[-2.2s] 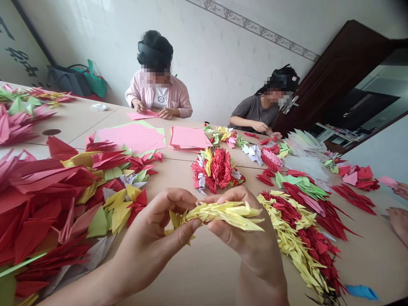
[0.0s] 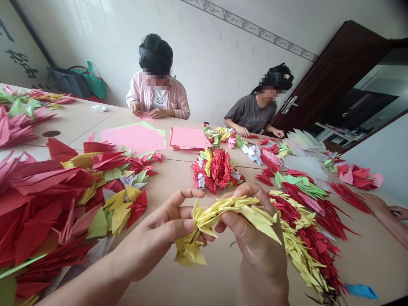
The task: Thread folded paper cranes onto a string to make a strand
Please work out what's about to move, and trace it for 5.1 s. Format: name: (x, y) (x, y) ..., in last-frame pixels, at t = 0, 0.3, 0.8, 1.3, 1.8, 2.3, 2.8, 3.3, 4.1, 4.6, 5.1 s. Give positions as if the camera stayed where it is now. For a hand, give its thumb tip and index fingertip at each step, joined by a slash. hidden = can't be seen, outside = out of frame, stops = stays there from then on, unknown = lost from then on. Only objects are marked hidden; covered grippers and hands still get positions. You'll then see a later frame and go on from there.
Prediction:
strand of yellow paper cranes: (222, 208) (222, 205) (218, 211) (219, 217) (219, 205) (224, 204) (227, 203) (228, 206) (230, 208) (231, 212) (233, 213)
left hand: (199, 219)/(206, 199) (201, 227)/(203, 209) (199, 218)/(198, 222) (201, 225)/(201, 226) (188, 217)/(201, 200) (198, 224)/(206, 196) (198, 216)/(202, 188) (191, 215)/(198, 186) (190, 213)/(197, 184) (192, 216)/(197, 185) (199, 226)/(199, 187)
right hand: (223, 213)/(234, 201) (224, 208)/(236, 198) (215, 220)/(225, 204) (209, 229)/(217, 203) (214, 210)/(224, 199) (227, 204)/(237, 193) (223, 204)/(234, 194) (224, 208)/(236, 198) (223, 212)/(236, 202) (218, 218)/(229, 203) (219, 217)/(229, 204)

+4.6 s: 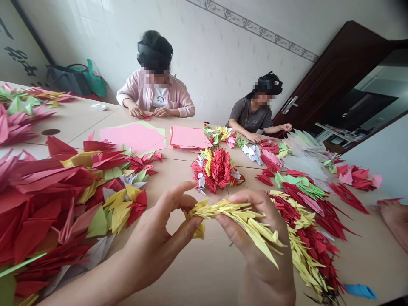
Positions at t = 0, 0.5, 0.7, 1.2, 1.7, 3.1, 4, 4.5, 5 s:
strand of yellow paper cranes: (232, 212) (234, 213) (236, 204) (246, 202) (248, 198) (245, 201) (242, 197) (241, 195) (238, 199)
left hand: (193, 216)/(198, 185) (200, 226)/(201, 187) (204, 232)/(202, 185) (201, 221)/(205, 204) (197, 214)/(204, 203) (194, 221)/(200, 222) (192, 220)/(201, 227) (187, 224)/(201, 233) (203, 232)/(203, 214)
right hand: (219, 218)/(231, 203) (221, 217)/(230, 205) (229, 204)/(239, 196) (246, 201)/(260, 190) (245, 198)/(259, 187) (242, 203)/(263, 195) (241, 197)/(257, 188) (237, 196)/(253, 187) (236, 202)/(249, 190)

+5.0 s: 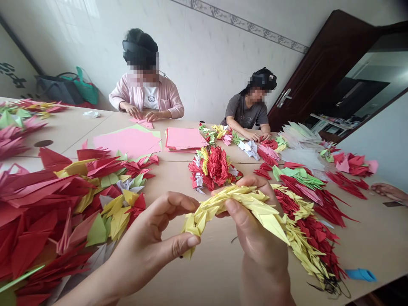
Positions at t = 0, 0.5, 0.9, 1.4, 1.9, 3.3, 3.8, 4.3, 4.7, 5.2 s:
strand of yellow paper cranes: (229, 196) (227, 199) (221, 203) (220, 204) (209, 200) (195, 222) (191, 222) (193, 222) stops
left hand: (197, 231)/(196, 213) (193, 229)/(191, 218) (191, 219)/(193, 213) (194, 219)/(193, 213) (197, 214)/(195, 208) (169, 236)/(169, 225) unknown
right hand: (227, 199)/(240, 186) (223, 202)/(233, 189) (217, 209)/(223, 192) (206, 221)/(218, 190) (200, 212)/(207, 193) (222, 239)/(219, 228) (221, 237)/(220, 227) (231, 239)/(226, 228) (230, 239)/(224, 229) (225, 236)/(220, 227)

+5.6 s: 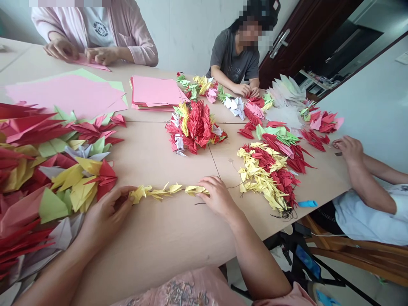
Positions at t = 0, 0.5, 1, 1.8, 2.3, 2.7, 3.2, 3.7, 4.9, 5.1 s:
strand of yellow paper cranes: (171, 190) (170, 191) (171, 191) (164, 198) (154, 198) (153, 199) (168, 195) (173, 195) (168, 194) (169, 193)
left hand: (135, 197)/(135, 190) (135, 198)/(136, 191) (135, 198)/(136, 191) (135, 200)/(137, 193) (135, 203)/(138, 195) (136, 207)/(141, 197) (125, 207)/(137, 193) (127, 201)/(135, 196) (127, 198)/(130, 191) (128, 197)/(130, 191)
right hand: (198, 193)/(195, 186) (191, 192)/(187, 187) (178, 201)/(175, 191) (162, 203)/(158, 197) (160, 196)/(158, 200) (155, 200)/(153, 202) (175, 199)/(170, 188) (210, 198)/(203, 192) (208, 196)/(204, 192) (211, 197)/(206, 194)

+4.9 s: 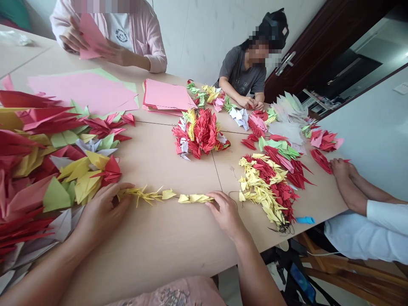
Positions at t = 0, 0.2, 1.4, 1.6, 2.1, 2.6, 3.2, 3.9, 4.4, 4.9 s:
strand of yellow paper cranes: (170, 196) (171, 195) (171, 196) (171, 196) (171, 196) (161, 198) (161, 200) (163, 201) (166, 202) (157, 205)
left hand: (130, 195)/(133, 189) (131, 194)/(133, 188) (131, 194)/(134, 189) (131, 194)/(134, 190) (131, 195)/(134, 190) (129, 197)/(135, 192) (130, 198)/(137, 193) (131, 199)/(139, 195) (131, 200)/(140, 195) (133, 207)/(146, 198)
right hand: (208, 202)/(204, 197) (211, 203)/(207, 199) (202, 204)/(200, 195) (199, 203)/(195, 197) (187, 202)/(183, 197) (168, 204)/(162, 201) (167, 199)/(160, 197) (170, 196)/(165, 200) (165, 202)/(159, 196) (160, 203)/(156, 207)

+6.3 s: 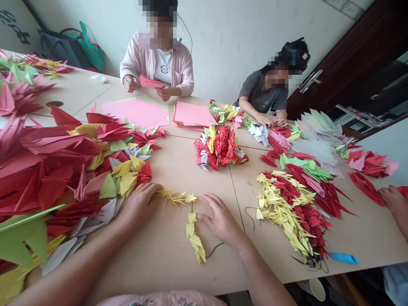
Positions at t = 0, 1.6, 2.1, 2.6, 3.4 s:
strand of yellow paper cranes: (191, 214) (176, 212) hidden hidden (178, 203)
left hand: (159, 193)/(164, 192) (173, 178)/(171, 171) unknown
right hand: (197, 217)/(197, 198) (196, 201)/(194, 188) (207, 196)/(203, 186) (202, 195)/(202, 187) (189, 172)/(184, 171)

